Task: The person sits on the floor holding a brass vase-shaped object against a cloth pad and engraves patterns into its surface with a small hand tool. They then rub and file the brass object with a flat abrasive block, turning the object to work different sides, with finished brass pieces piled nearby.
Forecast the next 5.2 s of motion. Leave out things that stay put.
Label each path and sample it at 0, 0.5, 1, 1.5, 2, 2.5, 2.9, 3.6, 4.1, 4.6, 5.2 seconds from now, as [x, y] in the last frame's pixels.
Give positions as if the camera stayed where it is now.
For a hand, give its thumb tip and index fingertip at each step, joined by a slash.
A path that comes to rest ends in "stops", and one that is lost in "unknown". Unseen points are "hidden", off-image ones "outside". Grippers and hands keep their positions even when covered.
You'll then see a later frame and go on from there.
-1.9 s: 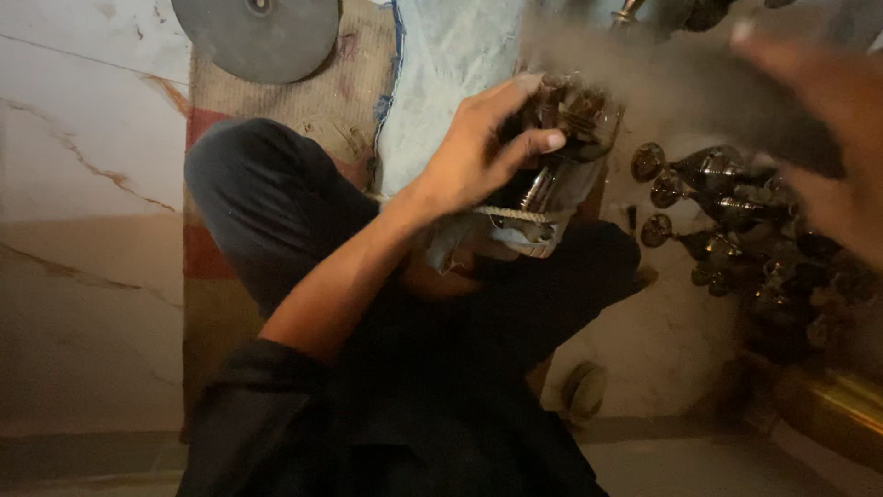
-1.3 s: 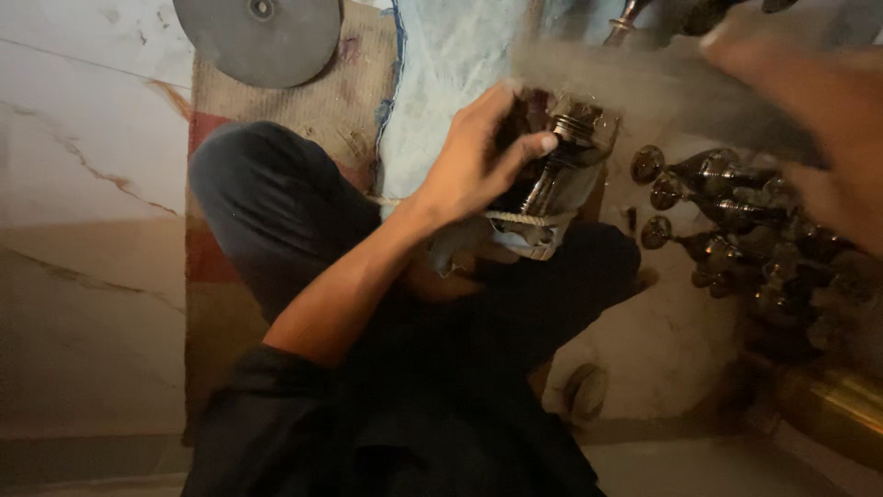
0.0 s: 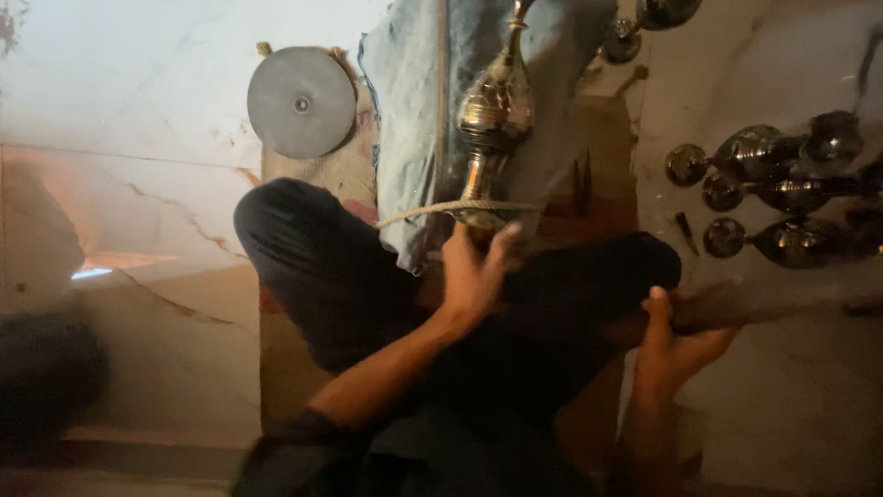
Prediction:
engraved brass vase: [498, 104] [504, 95] [494, 100] [499, 102] [504, 95] [497, 97] [498, 99] [492, 100] [491, 99] [484, 97] [472, 104]
small metal engraving chisel: [488, 240] [541, 144] [565, 130] [562, 126] [550, 115] [546, 129] [541, 124] [528, 134] [517, 129] [507, 128] [470, 123]
long flat gray block: [752, 301] [691, 217] [674, 164] [643, 152] [608, 155] [721, 125] [731, 110] [771, 176] [685, 113] [805, 202] [714, 92]
left hand: [512, 232]/[498, 237] [545, 156]/[561, 138] [526, 140]/[565, 104] [519, 130]/[554, 99] [517, 134]/[552, 102] [518, 139]/[554, 111] [509, 137]/[539, 107] [507, 160]/[536, 110] [495, 134]/[515, 99] [501, 167]/[516, 117] [481, 160]/[477, 109]
right hand: [652, 288]/[693, 292] [600, 258]/[638, 244] [625, 221]/[682, 176] [624, 208]/[664, 150] [619, 205]/[661, 152] [646, 197]/[700, 154] [656, 186]/[707, 130] [697, 171]/[741, 164] [693, 189]/[677, 112] [778, 180]/[821, 169] [678, 159]/[655, 69]

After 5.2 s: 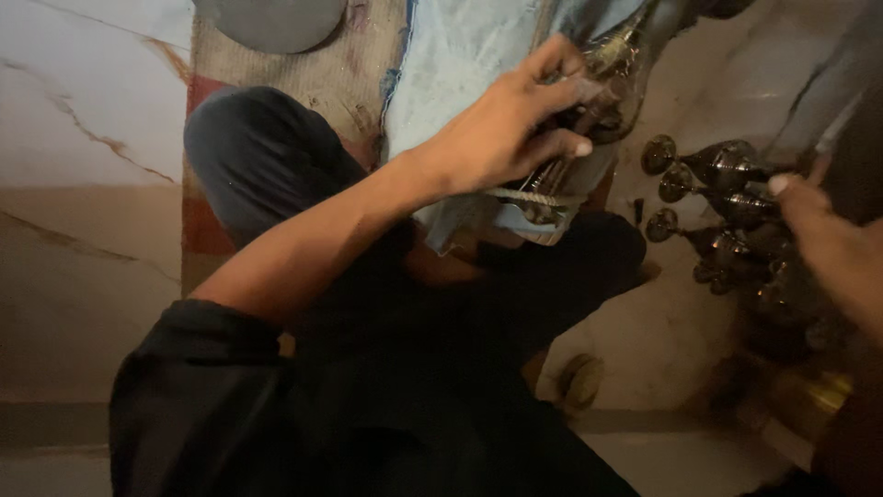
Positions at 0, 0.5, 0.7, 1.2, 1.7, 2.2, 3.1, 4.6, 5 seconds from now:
small metal engraving chisel: [590, 105] [636, 111] [639, 120] [639, 120] [622, 115] [630, 114] [607, 94] [552, 70] [457, 52]
long flat gray block: [853, 159] [725, 146] [701, 175] [821, 192] [772, 157] [780, 169] [734, 105] [726, 36] [702, 173]
left hand: [589, 154]/[607, 92] [615, 151]/[657, 75] [601, 153]/[671, 97] [622, 148]/[660, 103] [613, 145]/[636, 104] [616, 147]/[664, 85] [607, 130]/[619, 83] [572, 114]/[564, 55] [480, 62]/[491, 29]
right hand: [768, 202]/[812, 115] [679, 232]/[749, 166] [641, 224]/[744, 179] [737, 212]/[859, 154] [736, 207]/[788, 134] [736, 208]/[815, 144] [768, 143]/[830, 104] [771, 127]/[776, 6] [659, 241]/[726, 189]

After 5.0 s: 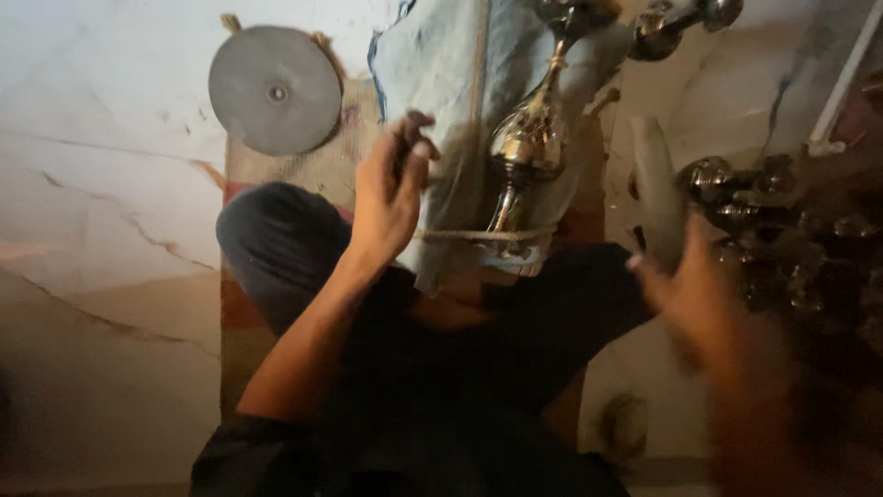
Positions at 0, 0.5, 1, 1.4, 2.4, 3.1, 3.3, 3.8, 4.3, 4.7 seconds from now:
engraved brass vase: [530, 138] [530, 138] [523, 121] [517, 118] [521, 127] [528, 122] [533, 124] [536, 127] stops
small metal engraving chisel: [407, 141] [466, 164] [627, 132] [625, 139] [602, 136] [622, 121] [620, 123] [619, 106] [628, 126] [592, 130]
long flat gray block: [660, 196] [546, 313] [690, 299] [710, 222] [697, 202] [688, 166] [703, 170] [767, 191] [771, 195] [782, 187]
left hand: [424, 145]/[430, 121] [474, 191]/[473, 156] [593, 154]/[640, 115] [591, 141]/[629, 127] [592, 148]/[614, 131] [585, 143]/[616, 118] [585, 151]/[607, 122] [580, 143]/[629, 77] [583, 151]/[620, 106] [549, 129]/[608, 109]
right hand: [637, 262]/[685, 206] [535, 349]/[564, 305] [621, 311]/[620, 299] [655, 258]/[685, 246] [659, 247]/[722, 215] [677, 233]/[732, 192] [700, 238]/[749, 189] [701, 250]/[788, 221] [716, 220]/[771, 198] [734, 217]/[793, 202]

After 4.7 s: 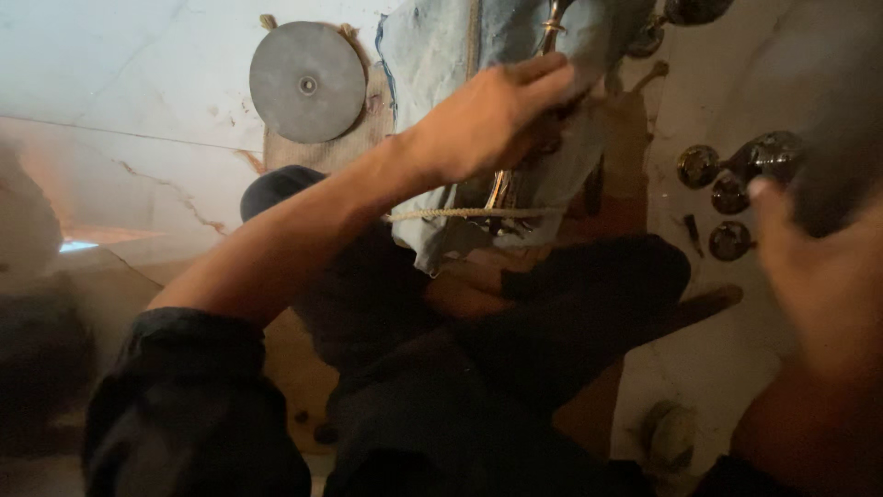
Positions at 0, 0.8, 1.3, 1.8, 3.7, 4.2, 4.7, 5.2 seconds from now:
engraved brass vase: [531, 99] [528, 102] [525, 102] [527, 100] [508, 88] [515, 93] stops
small metal engraving chisel: [574, 91] [592, 67] [554, 88] [571, 65] [494, 69] [509, 49] [491, 61] outside
long flat gray block: [835, 152] [833, 149] [722, 124] [832, 217] hidden outside outside [734, 14]
left hand: [530, 94]/[586, 65] [562, 112]/[586, 59] [543, 129]/[565, 68] [548, 119]/[578, 41] [506, 108]/[507, 54] [515, 98]/[532, 36] [503, 100]/[508, 66] [446, 11]/outside
right hand: [773, 191]/[848, 169] [758, 167]/[852, 137] [791, 202]/[850, 193] [817, 168]/[813, 188] unknown

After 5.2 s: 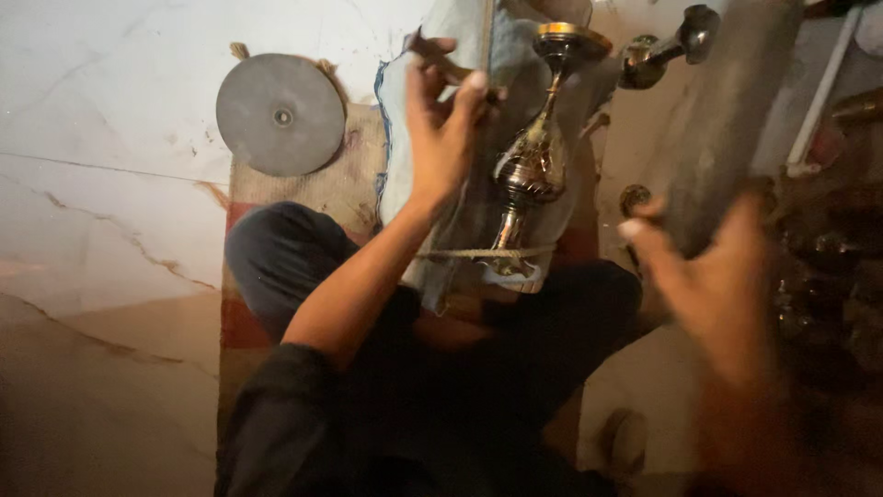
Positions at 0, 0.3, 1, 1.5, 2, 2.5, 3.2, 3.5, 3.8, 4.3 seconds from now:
small metal engraving chisel: [444, 62] [514, 49] [610, 134] [597, 135] [571, 125] [580, 132] [543, 125] [566, 122] [555, 128] [530, 151]
long flat gray block: [726, 124] [613, 208] [753, 215] [670, 168] [749, 227] [675, 169] [727, 181] [802, 223] [663, 156] [760, 196]
left hand: [477, 86]/[454, 56] [550, 76]/[529, 43] [585, 166]/[622, 117] [577, 163]/[602, 132] [570, 168]/[589, 132] [569, 172]/[597, 115] [549, 160]/[556, 105] [558, 167]/[580, 114] [557, 163]/[578, 113] [536, 178]/[543, 146]
right hand: [634, 220]/[695, 160] [570, 231]/[602, 190] [692, 253]/[762, 223] [689, 243]/[726, 220] [705, 274]/[720, 284] [712, 243]/[742, 223] [729, 258]/[775, 192] [729, 244]/[763, 204] [718, 227]/[743, 197] [731, 280]/[748, 204]

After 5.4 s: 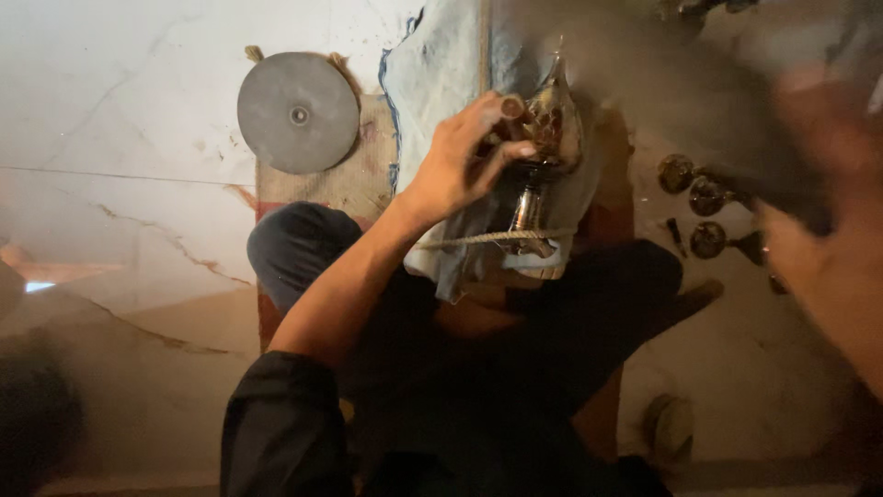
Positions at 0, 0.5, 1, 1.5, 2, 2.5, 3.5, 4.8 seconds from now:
engraved brass vase: [548, 128] [546, 126] [546, 126] [545, 122] [540, 112] [539, 109] [540, 111] [546, 119]
small metal engraving chisel: [506, 116] [302, 144] [339, 228] [337, 238] [337, 216] [629, 78] [634, 86] [627, 90]
long flat gray block: [697, 117] [658, 286] hidden hidden hidden [595, 309] [730, 124] [830, 120]
left hand: [531, 151]/[527, 117] [336, 139]/[301, 107] [362, 226]/[342, 207] [367, 238]/[350, 222] [363, 211]/[342, 206] [609, 121]/[641, 56] [602, 119]/[617, 91] [602, 128]/[614, 99]
right hand: [755, 197]/[755, 133] [610, 324]/[665, 300] [541, 277]/[552, 259] [542, 260]/[541, 241] [559, 246]/[569, 231] [590, 348]/[607, 326] [743, 205]/[808, 138] [743, 206]/[815, 145]

